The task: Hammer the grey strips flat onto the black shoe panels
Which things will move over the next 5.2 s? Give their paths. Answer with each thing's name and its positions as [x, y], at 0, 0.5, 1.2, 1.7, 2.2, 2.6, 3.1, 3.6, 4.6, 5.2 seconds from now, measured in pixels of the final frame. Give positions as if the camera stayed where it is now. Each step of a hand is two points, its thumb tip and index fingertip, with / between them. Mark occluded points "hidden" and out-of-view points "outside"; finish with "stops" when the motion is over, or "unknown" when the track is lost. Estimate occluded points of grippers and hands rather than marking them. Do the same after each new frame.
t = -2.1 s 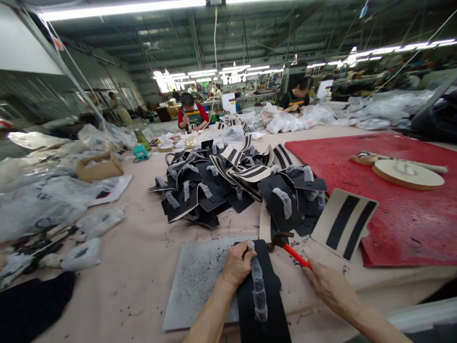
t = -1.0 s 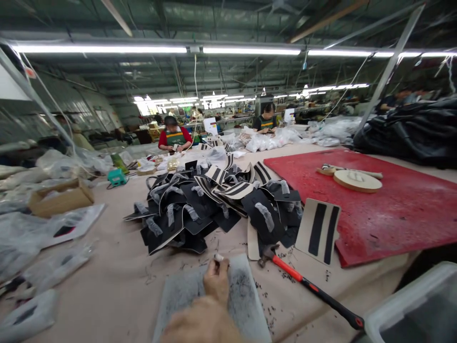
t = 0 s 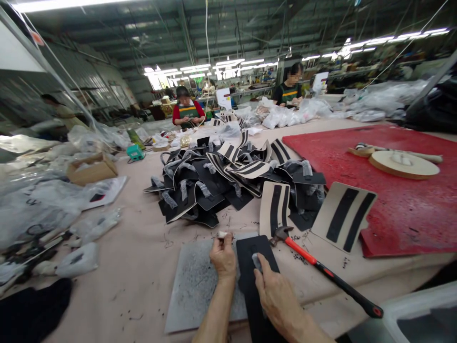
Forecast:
red-handled claw hammer: [317, 264] [317, 264] [313, 261] [308, 257] [332, 223] [308, 250] [313, 259] [322, 265] [322, 265] [315, 258]
small white-wrapped punch tool: [224, 235] [245, 238] [251, 243] [254, 243] [254, 241] [255, 243] [254, 243] [218, 230] [244, 239] [249, 243]
black panel with grey strip: [261, 286] [265, 292] [268, 292] [269, 293] [268, 291] [269, 293] [269, 291] [256, 286] [264, 292] [266, 294]
left hand: [228, 234]/[228, 234] [251, 241]/[251, 242] [255, 246]/[258, 246] [255, 248]/[260, 251] [255, 249]/[259, 251] [255, 249]/[258, 252] [255, 249]/[259, 250] [221, 226]/[222, 228] [248, 242]/[250, 243] [251, 246]/[255, 248]
right hand: [258, 270]/[256, 256] [258, 273]/[257, 273] [294, 262]/[291, 253] [302, 258]/[307, 269] [314, 239]/[315, 247] [302, 251]/[306, 260] [303, 257]/[299, 251] [276, 269]/[267, 264] [251, 272]/[255, 265] [300, 263]/[301, 255]

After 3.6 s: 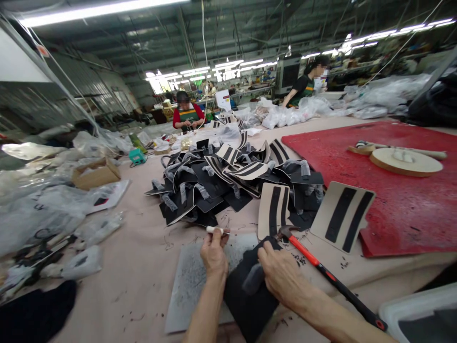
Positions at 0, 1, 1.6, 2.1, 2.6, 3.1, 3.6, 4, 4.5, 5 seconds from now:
red-handled claw hammer: [318, 264] [318, 264] [312, 258] [300, 244] [280, 257] [296, 253] [296, 257] [296, 261] stops
small white-wrapped punch tool: [216, 231] [242, 240] [247, 244] [249, 242] [249, 245] [247, 244] [242, 240] [238, 238] [233, 235] [228, 235]
black panel with grey strip: [253, 286] [261, 291] [263, 293] [263, 292] [263, 291] [260, 288] hidden hidden hidden hidden
black panel with grey strip and striped back: [274, 210] [274, 210] [274, 210] [274, 210] [274, 210] [274, 210] [274, 210] [274, 210] [272, 213] [253, 208]
left hand: [219, 227]/[220, 229] [246, 242]/[248, 243] [249, 247]/[253, 248] stops
right hand: [273, 269]/[264, 264] [248, 272]/[253, 265] [298, 263]/[299, 254] [293, 249]/[297, 262] [289, 248]/[295, 258] [291, 254]/[292, 251] unknown

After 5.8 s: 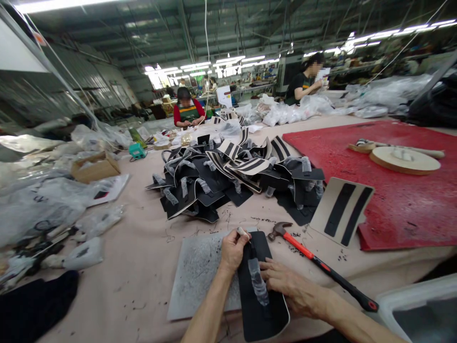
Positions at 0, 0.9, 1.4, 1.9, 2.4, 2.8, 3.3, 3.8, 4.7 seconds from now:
red-handled claw hammer: [314, 258] [311, 261] [296, 239] [302, 244] [306, 246] [306, 246] [306, 246] [306, 246] [305, 250]
small white-wrapped punch tool: [243, 232] [250, 235] [251, 238] [251, 236] [250, 237] [203, 218] [246, 228] [250, 233] [255, 235]
black panel with grey strip and striped back: [261, 284] [263, 285] [263, 284] [263, 282] [263, 281] [267, 268] [269, 279] [269, 280] [271, 283]
left hand: [248, 234]/[248, 234] [251, 240]/[256, 240] [251, 242]/[255, 244] [251, 243]/[256, 244] [252, 242]/[255, 241] [209, 217]/[209, 218] [250, 230]/[250, 232] [254, 235]/[255, 236] [257, 240]/[260, 243]
right hand: [278, 300]/[259, 298] [308, 263]/[309, 264] [289, 241]/[299, 250] [297, 249]/[302, 256] [268, 278]/[255, 274] [276, 248]/[266, 237] [261, 257]/[260, 247] [263, 255]/[260, 256] [304, 256]/[306, 258]

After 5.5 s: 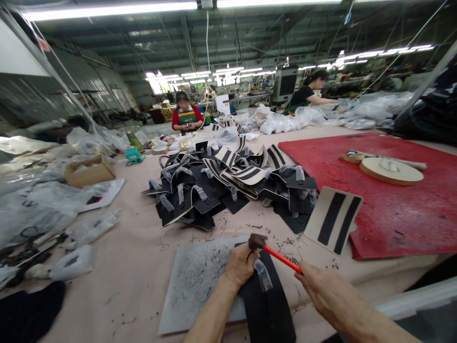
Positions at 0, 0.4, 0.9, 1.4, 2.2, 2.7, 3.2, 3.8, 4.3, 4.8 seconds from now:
red-handled claw hammer: [298, 270] [308, 249] [302, 259] [285, 242] [288, 248] stops
small white-wrapped punch tool: [255, 251] [251, 244] [252, 243] [252, 244] hidden hidden [211, 246] [229, 240] [235, 242] [239, 241]
black panel with grey strip and striped back: [333, 220] [333, 220] [333, 220] [333, 220] [333, 220] [307, 232] [277, 245] [254, 291] stops
left hand: [254, 252]/[257, 254] [252, 250]/[255, 253] [252, 250]/[255, 253] [253, 249]/[257, 243] unknown
right hand: [298, 266]/[305, 275] [304, 248]/[309, 260] [298, 262]/[303, 270] [282, 252]/[276, 242] [209, 244]/[213, 239] unknown

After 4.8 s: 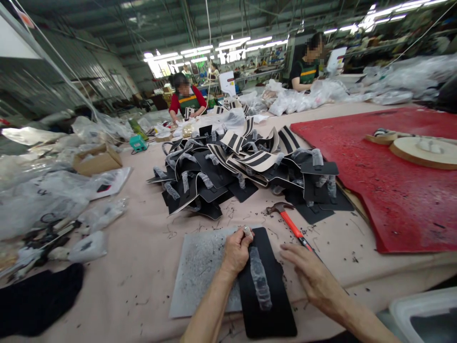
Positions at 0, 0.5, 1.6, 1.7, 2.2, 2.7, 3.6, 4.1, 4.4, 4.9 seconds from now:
red-handled claw hammer: [303, 240] [299, 237] [315, 246] [308, 236] [318, 247] [318, 247] [318, 247] [318, 247] [318, 247] [313, 252]
small white-wrapped punch tool: [248, 232] [251, 236] [250, 235] [250, 234] [220, 222] [217, 238] [248, 233] [248, 233] [249, 235] [252, 235]
black panel with grey strip and striped back: [264, 282] [264, 283] [263, 280] [263, 281] [260, 282] [275, 281] [265, 285] stops
left hand: [250, 237]/[255, 235] [252, 241]/[258, 241] [252, 240]/[257, 235] [252, 240]/[257, 234] [227, 222]/[225, 221] [223, 238]/[221, 234] [251, 235]/[251, 232] [253, 236]/[252, 233] [254, 239]/[256, 237] [255, 242]/[259, 241]
right hand: [297, 270]/[282, 256] [296, 234]/[299, 247] [314, 252]/[313, 249] [301, 260]/[292, 245] [275, 273]/[263, 266] [259, 256]/[266, 242] [249, 269]/[254, 253] [249, 267]/[254, 253] [272, 260]/[272, 243] [306, 252]/[309, 258]

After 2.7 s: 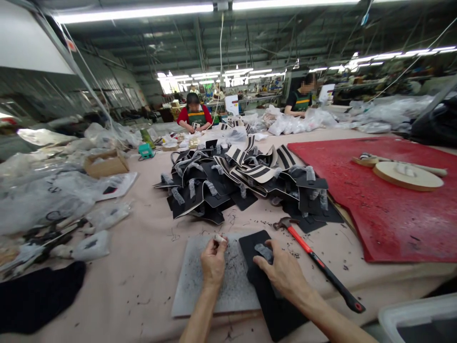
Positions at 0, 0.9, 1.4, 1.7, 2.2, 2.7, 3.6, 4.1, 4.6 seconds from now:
red-handled claw hammer: [313, 254] [313, 254] [313, 254] [313, 254] [307, 256] [311, 246] [300, 259] [307, 251] [313, 251]
small white-wrapped punch tool: [221, 239] [249, 236] [250, 236] [250, 238] [253, 238] [251, 236] [254, 243] stops
black panel with grey strip and striped back: [273, 282] [264, 285] [264, 286] [266, 286] [266, 288] [265, 289] [265, 289] [265, 287] [265, 284]
left hand: [227, 239]/[224, 237] [252, 238]/[252, 236] [253, 239]/[253, 237] [254, 242]/[256, 240] [255, 245]/[259, 244] [255, 240]/[258, 240] [255, 246]/[260, 247] stops
right hand: [260, 255]/[266, 244] [250, 268]/[254, 256] [250, 267]/[254, 257] [271, 260]/[271, 246] [301, 255]/[304, 262] [304, 244]/[310, 261] [300, 259]/[306, 268] [304, 253]/[309, 260] [309, 254]/[314, 264]

